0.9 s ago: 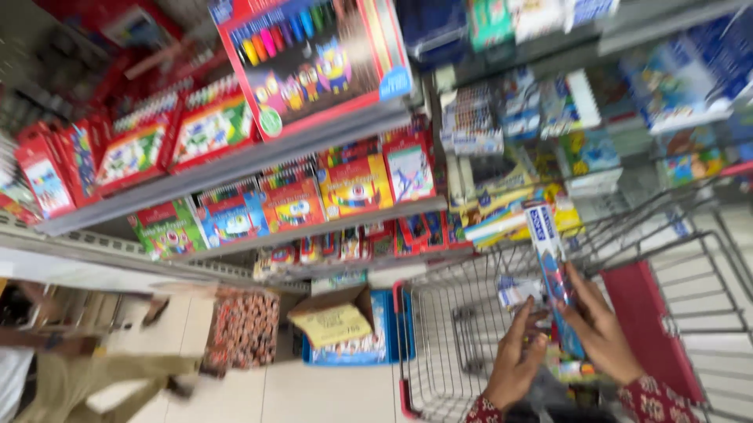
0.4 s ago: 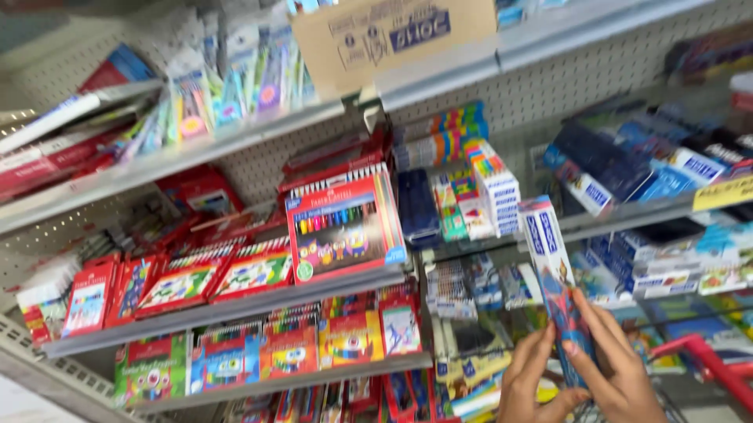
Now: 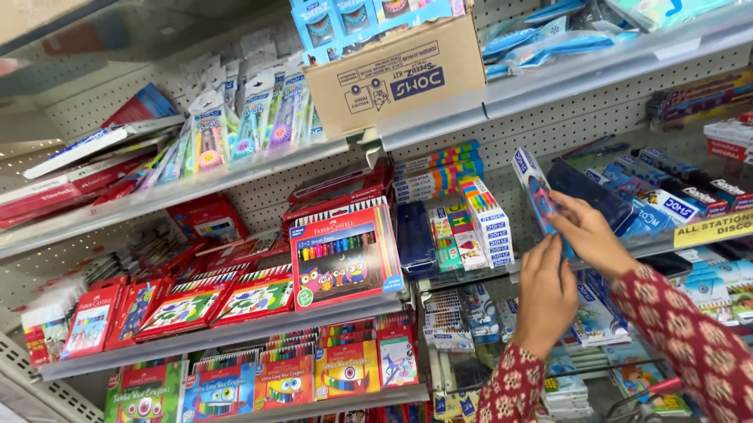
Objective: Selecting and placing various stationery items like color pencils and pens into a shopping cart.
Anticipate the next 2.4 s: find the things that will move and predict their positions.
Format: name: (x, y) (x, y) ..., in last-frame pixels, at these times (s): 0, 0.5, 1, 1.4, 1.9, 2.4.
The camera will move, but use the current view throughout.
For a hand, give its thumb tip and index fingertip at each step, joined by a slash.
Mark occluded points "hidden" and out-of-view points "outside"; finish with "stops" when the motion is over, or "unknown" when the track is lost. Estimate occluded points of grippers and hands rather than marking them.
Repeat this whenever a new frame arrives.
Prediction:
blue and white DOMS pencil box: (541, 203) (535, 211) (543, 221) (553, 209) hidden hidden
left hand: (565, 264)/(556, 236) (562, 251)/(549, 245) (574, 250)/(557, 251) (552, 360)/(552, 337) outside outside
right hand: (552, 218)/(550, 196) (538, 218)/(528, 207) (541, 225)/(541, 226) (577, 343)/(584, 341) outside outside

